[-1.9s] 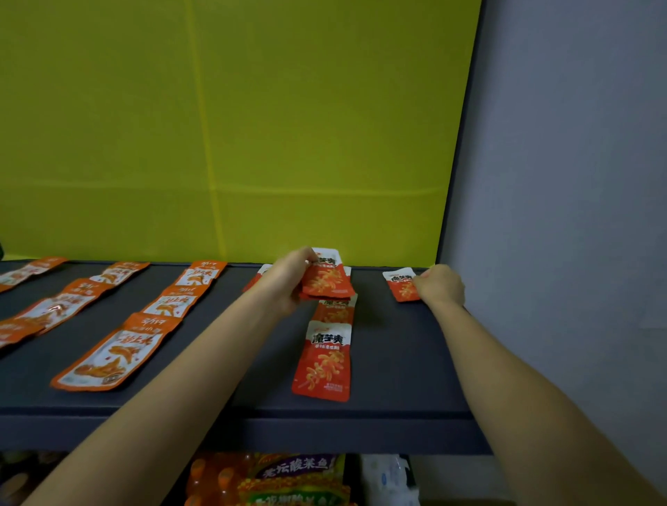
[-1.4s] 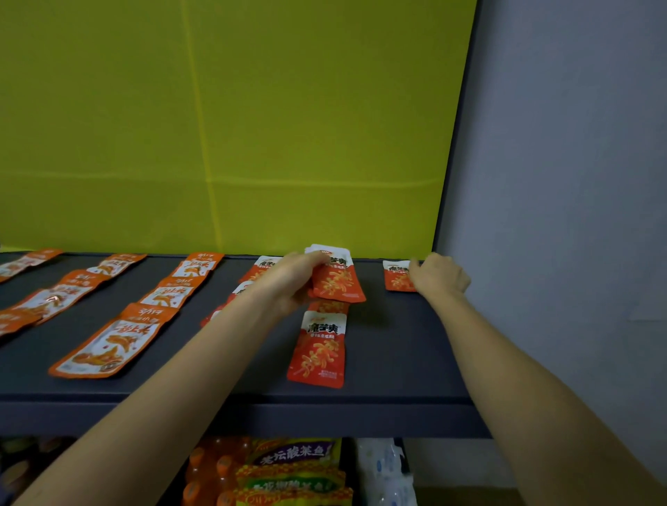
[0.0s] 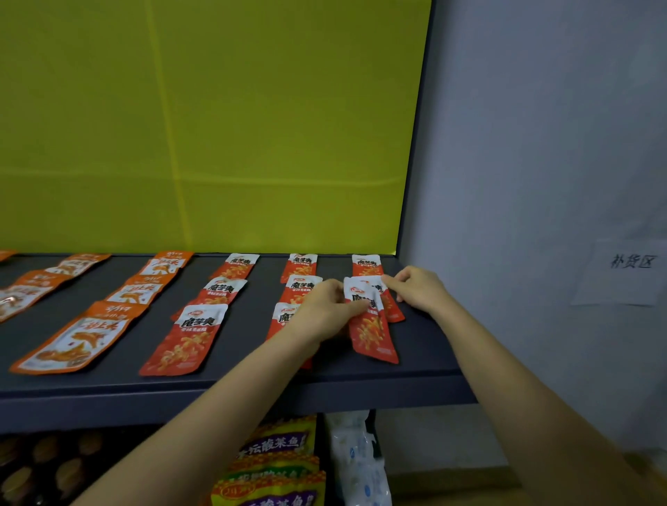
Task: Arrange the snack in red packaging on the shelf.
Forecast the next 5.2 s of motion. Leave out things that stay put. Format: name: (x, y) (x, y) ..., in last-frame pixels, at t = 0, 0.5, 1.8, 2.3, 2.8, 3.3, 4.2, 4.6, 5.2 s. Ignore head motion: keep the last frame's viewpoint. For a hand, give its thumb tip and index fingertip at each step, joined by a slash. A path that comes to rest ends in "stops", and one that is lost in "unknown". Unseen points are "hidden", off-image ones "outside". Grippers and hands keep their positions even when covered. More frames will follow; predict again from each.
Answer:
red and white snack packet: (370, 327) (395, 338) (390, 336) stops
left hand: (370, 300)/(359, 296) (386, 307)/(359, 293) (373, 291)/(347, 270) (284, 273)/(276, 273) (288, 286)/(280, 284) (287, 284)/(273, 273) (265, 290)/(264, 292) (276, 315)/(281, 312) (189, 274)/(193, 269)
right hand: (381, 273)/(387, 291) (398, 273)/(395, 282) (382, 287)/(375, 277) (317, 269)/(323, 285) (304, 288)/(317, 279) (302, 283)/(309, 284) (310, 289)/(317, 278) (298, 313)/(307, 286) (239, 277)/(252, 258)

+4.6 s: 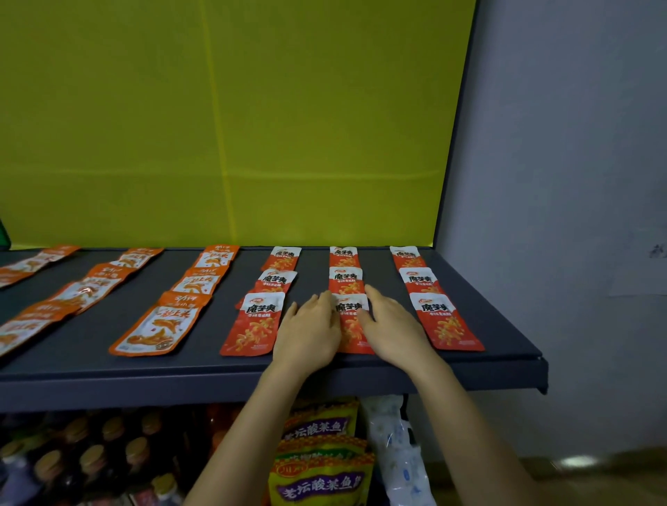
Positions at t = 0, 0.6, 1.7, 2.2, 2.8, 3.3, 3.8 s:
left hand: (335, 304)/(337, 301) (254, 265)/(254, 261) (251, 293)/(250, 289) (252, 304)/(251, 298) (226, 287)/(227, 265) (167, 294)/(174, 295) (158, 298)/(167, 296)
right hand: (357, 302)/(361, 277) (303, 268)/(310, 250) (283, 282)/(292, 269) (277, 298)/(295, 270) (265, 288)/(277, 258) (189, 287)/(197, 285) (177, 292)/(198, 274)

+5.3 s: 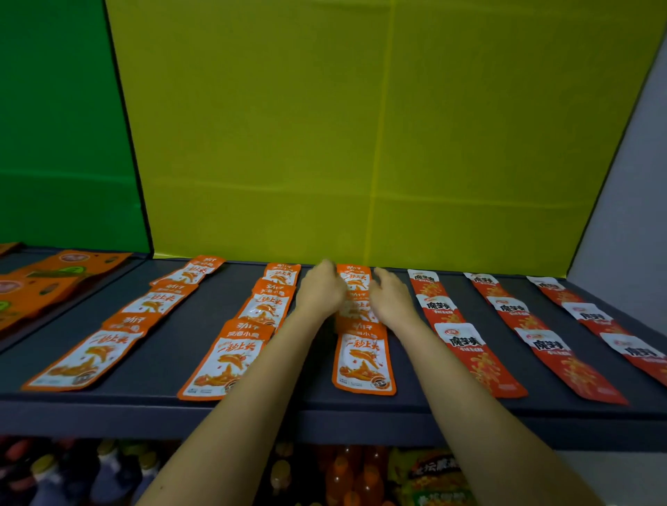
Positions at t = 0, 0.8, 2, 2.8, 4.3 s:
left hand: (333, 271)/(331, 268) (254, 286)/(247, 293) (232, 313)/(236, 301) (115, 267)/(133, 264) (123, 293)/(134, 292)
right hand: (374, 277)/(373, 269) (281, 292)/(291, 293) (262, 311)/(271, 305) (183, 276)/(195, 275) (141, 297)/(181, 283)

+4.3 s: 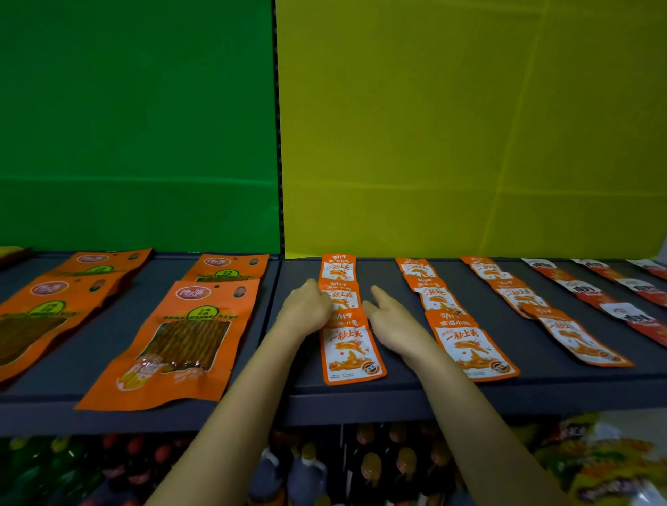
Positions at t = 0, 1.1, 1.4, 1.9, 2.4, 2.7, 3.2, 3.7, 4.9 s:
left hand: (324, 293)/(318, 292) (201, 277)/(211, 276) (155, 292)/(156, 281) (166, 295)/(174, 285) (108, 261)/(130, 256) (5, 272)/(9, 267) (23, 293)/(39, 279) (8, 293)/(34, 279) outside
right hand: (361, 295)/(371, 281) (300, 296)/(303, 268) (236, 299)/(252, 290) (226, 307)/(243, 288) (176, 280)/(202, 257) (68, 289)/(114, 269) (45, 308)/(84, 293) (35, 309)/(75, 297) outside

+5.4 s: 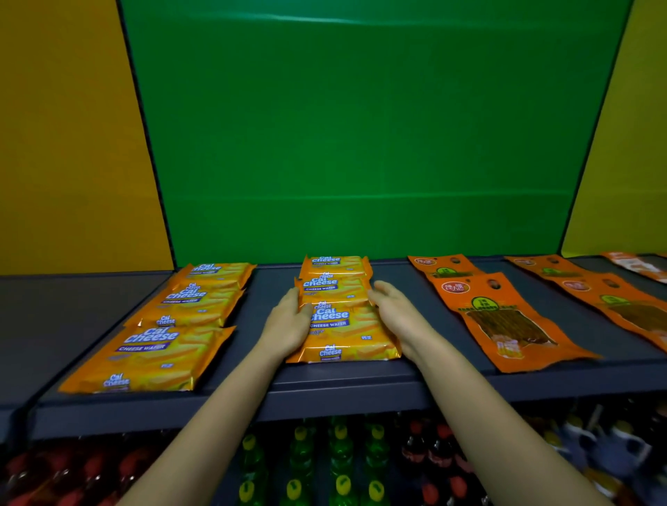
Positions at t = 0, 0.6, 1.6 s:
left hand: (309, 297)/(306, 287) (318, 295)/(317, 280) (122, 304)/(129, 300)
right hand: (367, 289)/(364, 283) (372, 289)/(368, 283) (216, 297)/(234, 283)

